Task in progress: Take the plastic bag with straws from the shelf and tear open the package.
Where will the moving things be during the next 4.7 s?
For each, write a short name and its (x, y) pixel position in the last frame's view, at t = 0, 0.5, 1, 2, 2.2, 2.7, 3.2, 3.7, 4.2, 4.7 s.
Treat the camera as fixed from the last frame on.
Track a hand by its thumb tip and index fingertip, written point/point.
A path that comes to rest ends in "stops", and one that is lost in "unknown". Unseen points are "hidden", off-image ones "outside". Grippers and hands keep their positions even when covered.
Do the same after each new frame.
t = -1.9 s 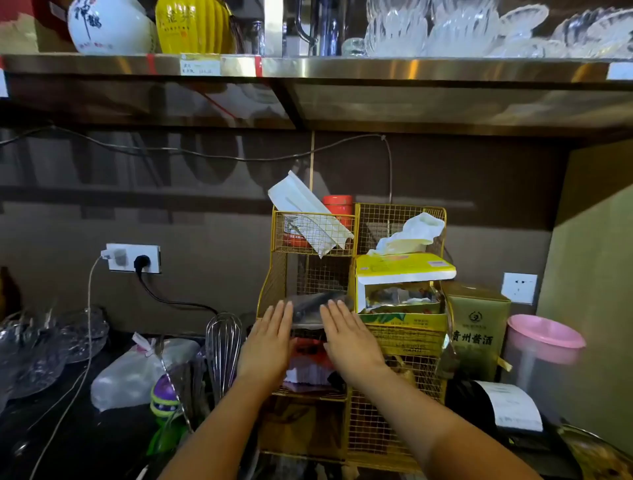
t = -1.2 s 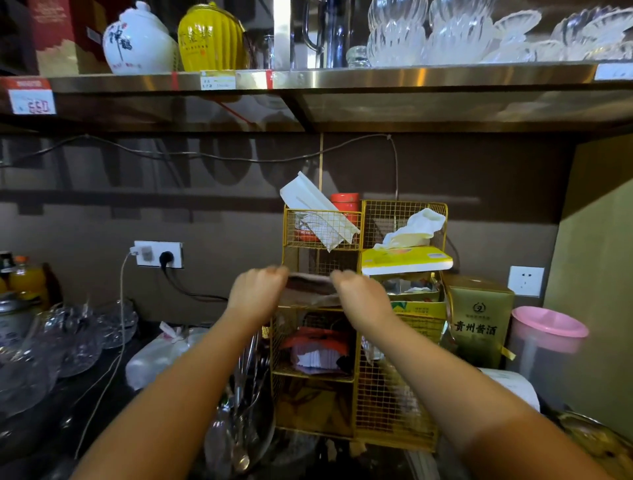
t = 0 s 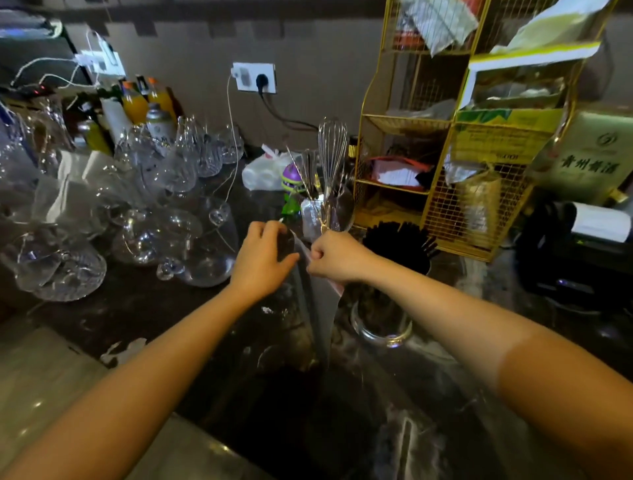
clear plastic zip bag: (316, 292) (324, 316) (315, 309) (323, 309) (322, 308) (328, 293) (328, 288) (307, 263) (317, 216) (373, 198)
bundle of black straws: (310, 302) hidden hidden (318, 319) (317, 317) (327, 308) (324, 302) (301, 266) (312, 237) (368, 198)
left hand: (297, 253)/(286, 230) (327, 262)/(334, 285) (323, 266)/(324, 287) (340, 273)/(335, 284) (339, 266)/(331, 279) (333, 253)/(330, 268) (318, 261)/(316, 272) (273, 221)/(270, 232) (321, 180)/(323, 165) (381, 142)/(376, 129)
right hand: (309, 265)/(323, 267) (301, 281)/(309, 286) (297, 275)/(313, 285) (313, 284)/(331, 283) (321, 278)/(325, 289) (326, 257)/(326, 271) (347, 256)/(346, 269) (352, 258)/(358, 255) (365, 185)/(322, 210) (386, 173)/(363, 171)

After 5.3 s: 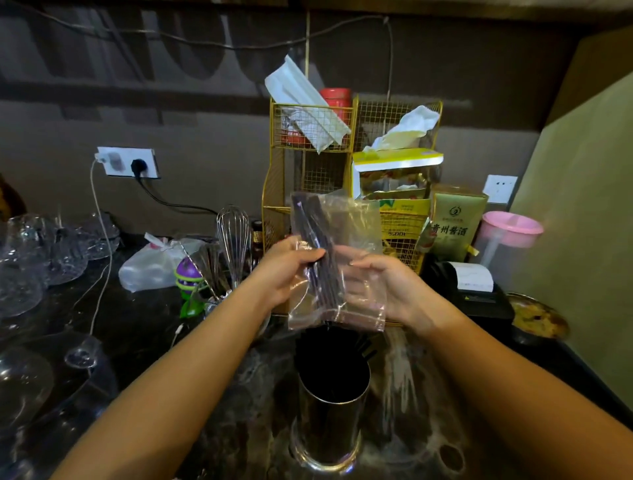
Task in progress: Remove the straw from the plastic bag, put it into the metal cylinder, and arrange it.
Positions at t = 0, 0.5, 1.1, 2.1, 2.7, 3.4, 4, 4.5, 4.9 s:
clear plastic zip bag: (337, 262) (338, 265) (361, 257) (349, 224) (353, 230) (327, 135) (179, 205) (187, 400) (223, 442)
bundle of black straws: (320, 252) (318, 275) (328, 283) (331, 281) (333, 288) (341, 311) stops
left hand: (325, 252)/(330, 242) (326, 264)/(333, 243) (313, 229)/(334, 226) (311, 214)/(322, 220) (331, 211)/(338, 217) (282, 109)/(301, 126) (160, 209)/(170, 214) (157, 404)/(159, 404) (188, 471)/(192, 428)
right hand: (344, 266)/(324, 249) (349, 275)/(340, 265) (373, 261)/(360, 255) (362, 217)/(350, 219) (361, 217)/(352, 222) (349, 129)/(335, 133) (218, 188)/(211, 190) (221, 408)/(221, 386) (250, 462)/(238, 425)

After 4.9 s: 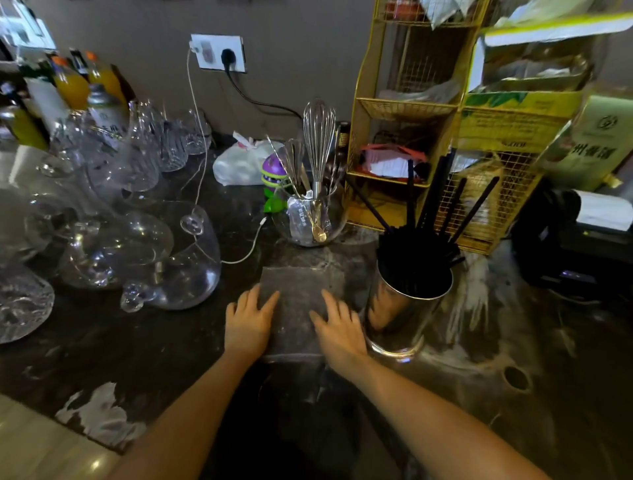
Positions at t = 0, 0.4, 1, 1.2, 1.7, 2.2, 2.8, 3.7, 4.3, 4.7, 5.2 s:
clear plastic zip bag: (300, 312) (298, 312) (328, 313) stops
bundle of black straws: (439, 198) (439, 198) (439, 198) (439, 198) (439, 198) (439, 198) (439, 198) (439, 198) (439, 198) (494, 185) (489, 196)
small bunch of black straws: (391, 203) (391, 203) (391, 203) (388, 202) (405, 197) (402, 135) (406, 108) (415, 209) (416, 212) hidden hidden
left hand: (271, 326)/(274, 297) (277, 308)/(276, 289) (356, 225)/(357, 195) (390, 204)/(388, 182) (425, 187)/(414, 192) (433, 74)/(421, 80) (354, 73)/(349, 87) (422, 233)/(421, 234) (431, 215)/(435, 200) (437, 216)/(449, 189) (430, 247)/(427, 232)
right hand: (320, 332)/(312, 304) (311, 332)/(317, 303) (362, 250)/(359, 210) (415, 208)/(425, 179) (406, 203)/(407, 194) (397, 200)/(399, 197) (483, 119)/(476, 107) (407, 164)/(400, 175) (406, 175)/(407, 199) (489, 127)/(465, 127) (490, 153)/(467, 153)

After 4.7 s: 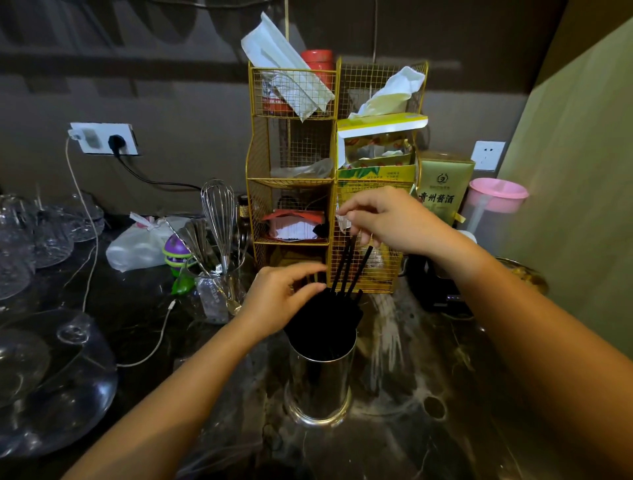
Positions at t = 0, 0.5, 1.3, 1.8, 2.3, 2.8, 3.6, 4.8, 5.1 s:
bundle of black straws: (347, 263) (351, 270) (356, 270) (350, 262) (345, 220) (350, 153) (377, 202) (320, 235) (322, 267)
left hand: (325, 284)/(330, 258) (324, 313)/(325, 294) (341, 289)/(348, 264) (342, 264)/(339, 259) (347, 212)/(348, 208) (341, 153)/(348, 148) (316, 243)/(346, 200) (321, 205)/(322, 178) (324, 250)/(327, 233)
right hand: (345, 208)/(330, 208) (353, 226)/(338, 226) (352, 265)/(355, 249) (347, 253)/(352, 246) (336, 186)/(334, 163) (363, 144)/(367, 167) (366, 161)/(362, 169) (304, 240)/(312, 240) (310, 279)/(319, 281)

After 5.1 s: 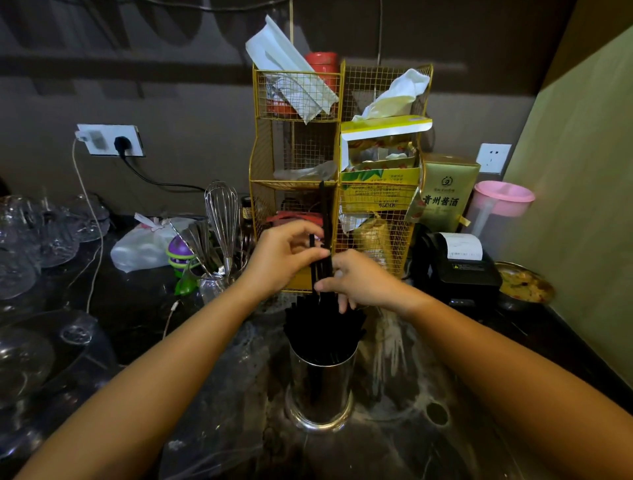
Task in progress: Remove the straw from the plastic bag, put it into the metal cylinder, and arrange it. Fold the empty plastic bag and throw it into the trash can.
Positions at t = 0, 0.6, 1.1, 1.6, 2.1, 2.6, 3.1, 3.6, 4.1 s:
clear plastic zip bag: (220, 421) (220, 421) (220, 421) (220, 421) (220, 421) (220, 421) (203, 420) (199, 417) (199, 424)
bundle of black straws: (322, 272) (328, 297) hidden hidden hidden hidden hidden hidden hidden
left hand: (326, 253)/(329, 237) (334, 274)/(346, 247) (342, 304)/(344, 277) (340, 312)/(335, 278) (267, 255)/(256, 217) (195, 392)/(184, 338) outside/(194, 447) (163, 436)/(167, 439) (155, 417)/(160, 423)
right hand: (311, 282)/(321, 285) (319, 294)/(327, 295) (344, 273)/(336, 257) (322, 315)/(332, 279) (280, 263)/(298, 220) (188, 393)/(204, 328) (257, 460)/(240, 420) (243, 420)/(247, 430) (236, 389)/(239, 397)

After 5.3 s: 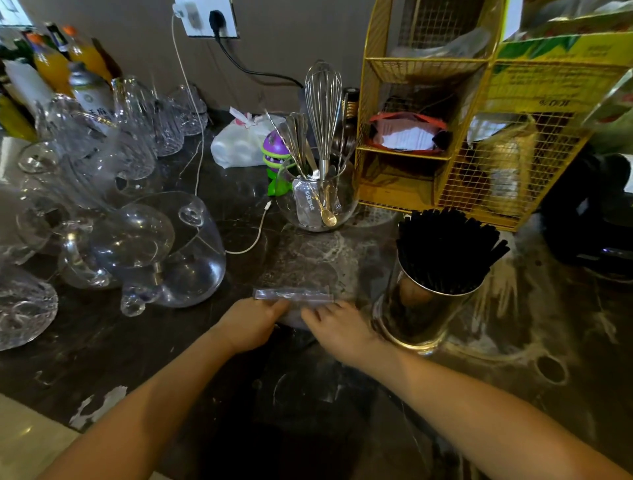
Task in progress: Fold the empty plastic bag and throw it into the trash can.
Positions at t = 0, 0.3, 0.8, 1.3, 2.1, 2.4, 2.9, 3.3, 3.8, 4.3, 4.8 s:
clear plastic zip bag: (294, 306) (291, 308) (286, 307) (288, 313) (286, 316) (289, 316) (370, 356) (618, 479) outside outside outside
left hand: (279, 319)/(293, 298) (259, 349)/(276, 324) (253, 348)/(261, 329) (260, 313)/(265, 300) (266, 314)/(275, 298) (269, 313)/(266, 317) (350, 360)/(348, 365) (555, 462)/(562, 467) outside outside outside
right hand: (323, 353)/(310, 319) (317, 345)/(307, 314) (309, 327)/(306, 322) (314, 303)/(312, 301) (319, 305)/(316, 295) (317, 306)/(315, 302) (391, 344)/(376, 340) outside outside outside outside

